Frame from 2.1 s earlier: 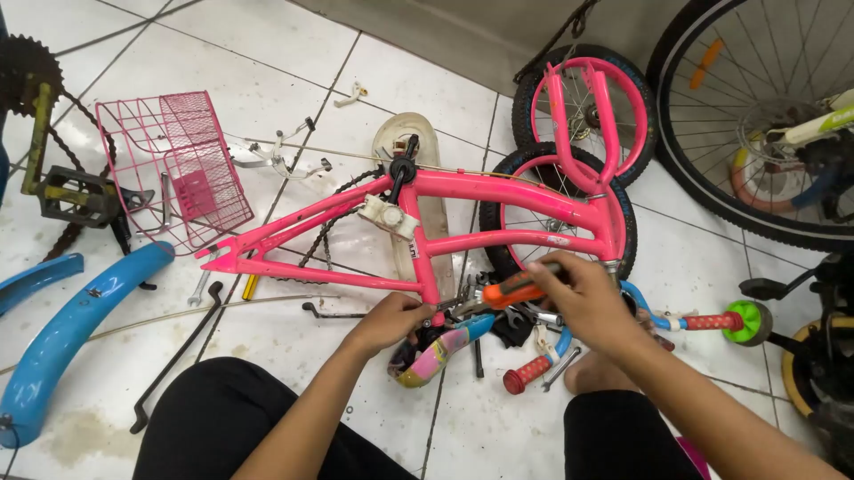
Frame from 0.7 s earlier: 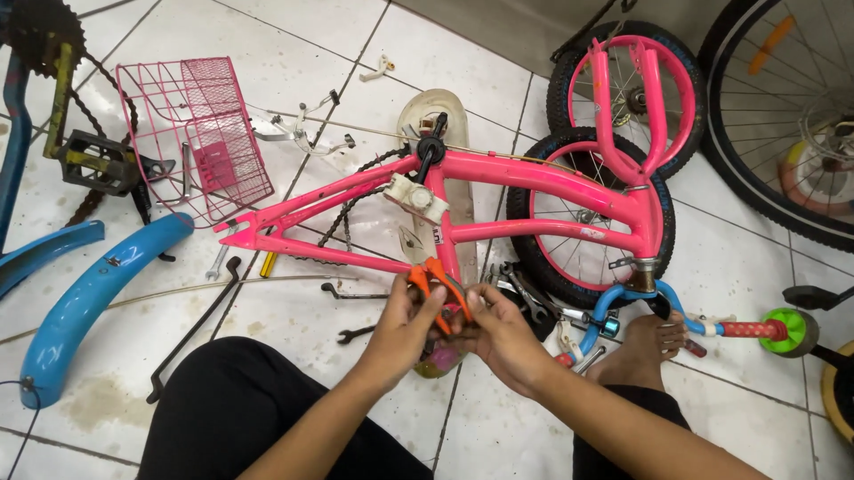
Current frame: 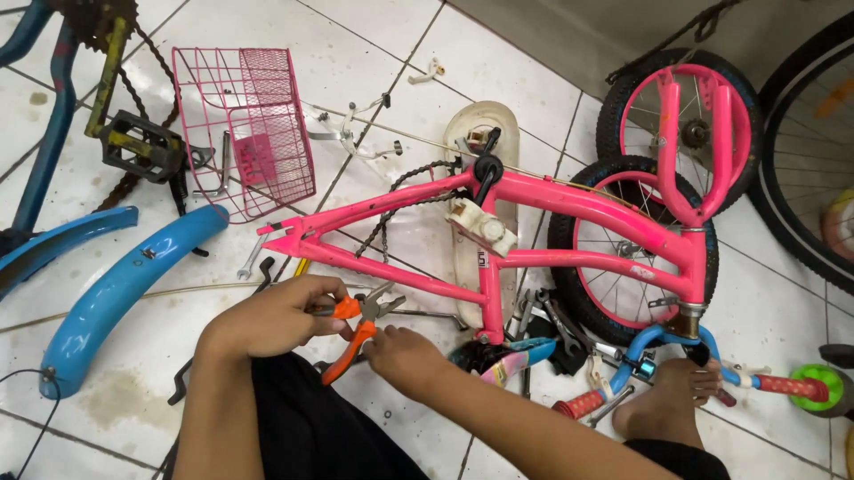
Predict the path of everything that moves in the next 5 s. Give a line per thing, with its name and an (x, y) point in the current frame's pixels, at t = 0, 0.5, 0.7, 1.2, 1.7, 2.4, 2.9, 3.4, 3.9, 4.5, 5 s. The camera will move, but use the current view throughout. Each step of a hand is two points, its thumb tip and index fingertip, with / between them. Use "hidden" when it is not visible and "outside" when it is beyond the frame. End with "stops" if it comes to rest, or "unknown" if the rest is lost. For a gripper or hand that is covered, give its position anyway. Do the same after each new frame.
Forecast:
orange-handled pliers: (358, 315) (374, 312) (378, 305) (424, 333) (437, 342) (438, 339) (444, 340) (439, 338) (449, 341) stops
steel open-ended wrench: (382, 367) (372, 369) (379, 348) (528, 331) (479, 334) stops
left hand: (343, 326)/(346, 318) (354, 323)/(359, 316) (362, 321)/(370, 311) (423, 356)/(404, 328) (436, 365)/(421, 336) (441, 371)/(425, 346) (444, 356)/(429, 350) (436, 349)/(426, 358) (436, 355)/(432, 363) (430, 359)/(428, 356) (438, 378)/(433, 354)
right hand: (396, 362)/(380, 359) (390, 334)/(386, 339) (406, 333)/(404, 342) (528, 339)/(535, 335) (472, 350)/(491, 343) stops

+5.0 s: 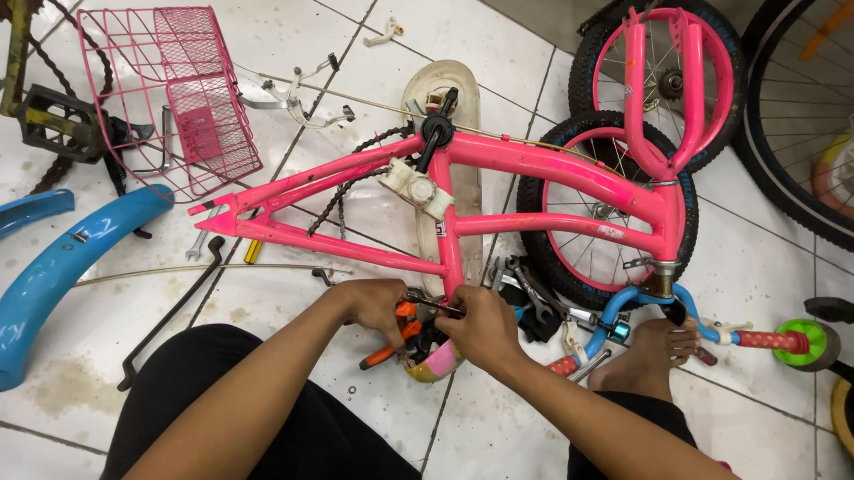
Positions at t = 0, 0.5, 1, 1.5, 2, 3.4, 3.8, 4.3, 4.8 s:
steel open-ended wrench: (442, 305) (442, 308) (457, 280) (481, 310) (469, 304) (444, 297) (444, 289) (458, 288) (461, 298)
right hand: (438, 318)/(451, 315) (438, 320)/(449, 315) (462, 289)/(463, 306) (484, 302)/(494, 314) (471, 295)/(476, 299) (448, 285)/(440, 278) (448, 292)/(436, 271) (457, 295)/(459, 290) (465, 314)/(468, 288)

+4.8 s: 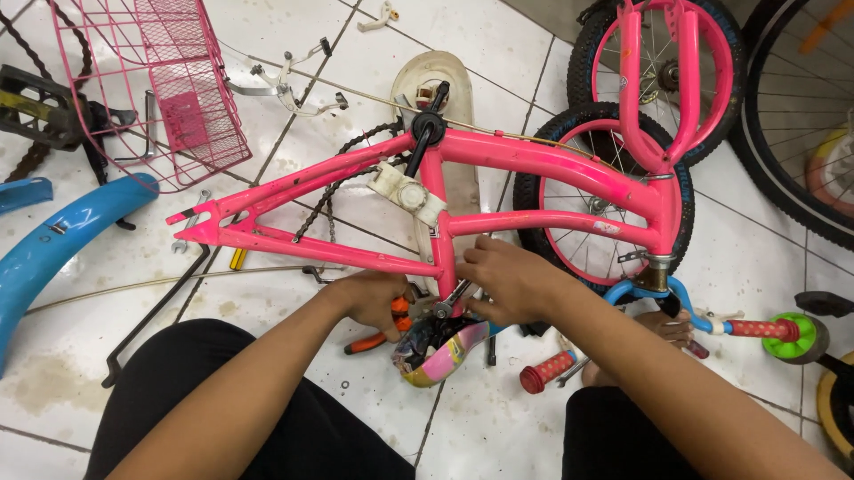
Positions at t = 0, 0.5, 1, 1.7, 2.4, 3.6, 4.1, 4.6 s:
steel open-ended wrench: (458, 292) (470, 305) (491, 304) (489, 307) (489, 316) (463, 372) (464, 351) (476, 350)
pink children's bicycle frame: (466, 185) (466, 185) (466, 185) (466, 185) (466, 185) (470, 188) (480, 171) (473, 173)
multicoloured bicycle saddle: (440, 348) (440, 348) (440, 348) (440, 348) (440, 348) (435, 356) (435, 330) (435, 327)
left hand: (389, 338)/(396, 315) (388, 342)/(397, 321) (385, 342)/(397, 312) (400, 338)/(401, 311) (388, 326)/(391, 290) (380, 354)/(411, 290) (372, 341)/(402, 281) (391, 301)/(408, 271)
right hand: (461, 309)/(464, 282) (479, 353)/(481, 298) (489, 325)/(503, 308) (493, 317)/(505, 317) (482, 332)/(502, 329) (454, 366)/(450, 330) (459, 342)/(458, 310) (468, 361)/(457, 312)

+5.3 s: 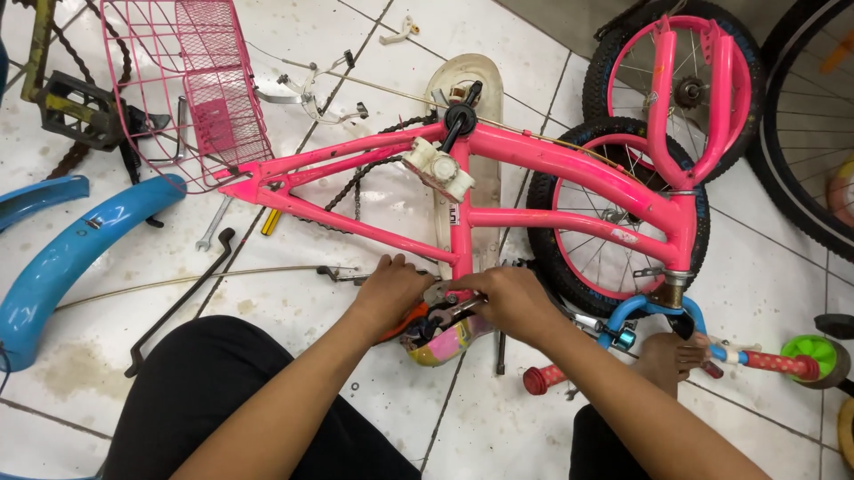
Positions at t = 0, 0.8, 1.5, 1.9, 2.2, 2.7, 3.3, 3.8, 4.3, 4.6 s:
orange-handled pliers: (419, 307) (420, 305) (418, 299) (416, 299) (417, 300) (423, 292) (428, 289) stops
steel open-ended wrench: (463, 308) (453, 321) (453, 321) (453, 320) (453, 320) (454, 317) (454, 312) (485, 282) (481, 284) (477, 277)
left hand: (409, 296)/(423, 286) (409, 298)/(429, 284) (411, 297)/(431, 286) (401, 296)/(421, 288) (408, 324)/(419, 293) (404, 310)/(417, 284) (408, 297)/(422, 274) stops
right hand: (471, 305)/(453, 288) (471, 304)/(462, 302) (475, 304)/(450, 299) (474, 302)/(447, 294) (474, 304)/(446, 294) (478, 304)/(448, 293) (469, 303)/(447, 293) (491, 278)/(492, 289) (483, 281)/(483, 282) (474, 278)/(478, 279)

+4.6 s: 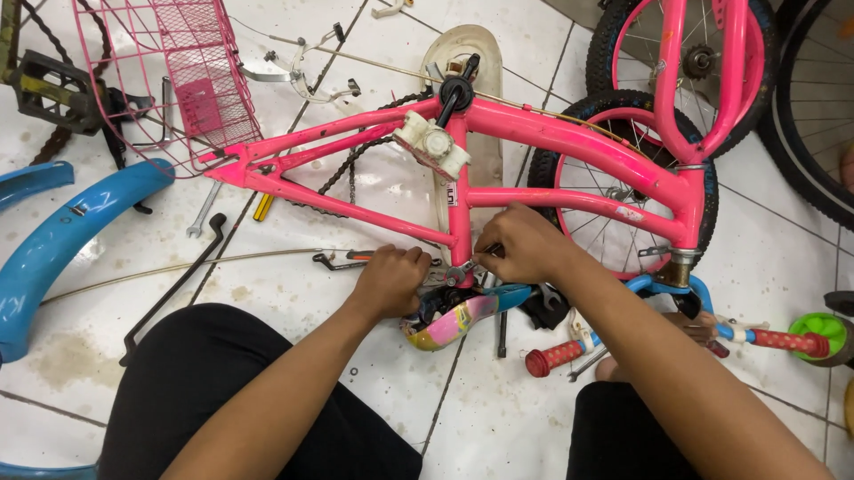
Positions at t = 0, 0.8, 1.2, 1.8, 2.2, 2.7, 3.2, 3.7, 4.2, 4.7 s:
steel open-ended wrench: (475, 261) (474, 276) (481, 283) (490, 280) (495, 279) (493, 287) (467, 285) (464, 281) (463, 293) (454, 297)
multicoloured bicycle saddle: (452, 317) (452, 317) (452, 317) (452, 317) (452, 317) (452, 320) (450, 321) (447, 322) (449, 329) (444, 333)
left hand: (406, 288)/(421, 266) (406, 289)/(421, 268) (406, 289)/(422, 268) (414, 283)/(432, 258) (407, 280)/(430, 260) (412, 276)/(433, 256) (413, 282)/(434, 255) (423, 279)/(436, 257) (423, 289)/(439, 263) (426, 293)/(445, 259)
right hand: (473, 263)/(477, 264) (474, 270)/(486, 273) (483, 281)/(491, 294) (492, 277)/(501, 296) (484, 286)/(506, 295) (474, 330)/(500, 301) (491, 322)/(489, 300) (477, 330)/(479, 296) (472, 335)/(479, 300) (480, 335)/(474, 304)

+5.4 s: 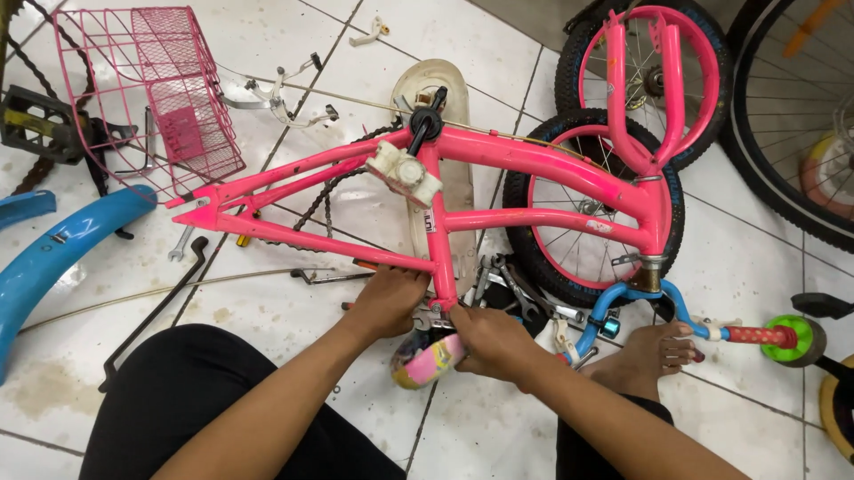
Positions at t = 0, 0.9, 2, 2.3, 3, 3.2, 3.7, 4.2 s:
orange-handled pliers: (423, 313) (430, 316) (414, 314) (405, 315) (405, 323) (406, 321) (412, 316) (414, 315)
steel open-ended wrench: (442, 323) (452, 326) (466, 283) stops
left hand: (403, 312)/(424, 278) (402, 314)/(418, 299) (406, 314)/(426, 299) (397, 316)/(415, 304) (402, 349)/(400, 318) (397, 344)/(397, 318) (395, 331)/(401, 315) (399, 332)/(405, 318)
right hand: (461, 364)/(457, 324) (461, 385)/(462, 343) (460, 331)/(471, 314) stops

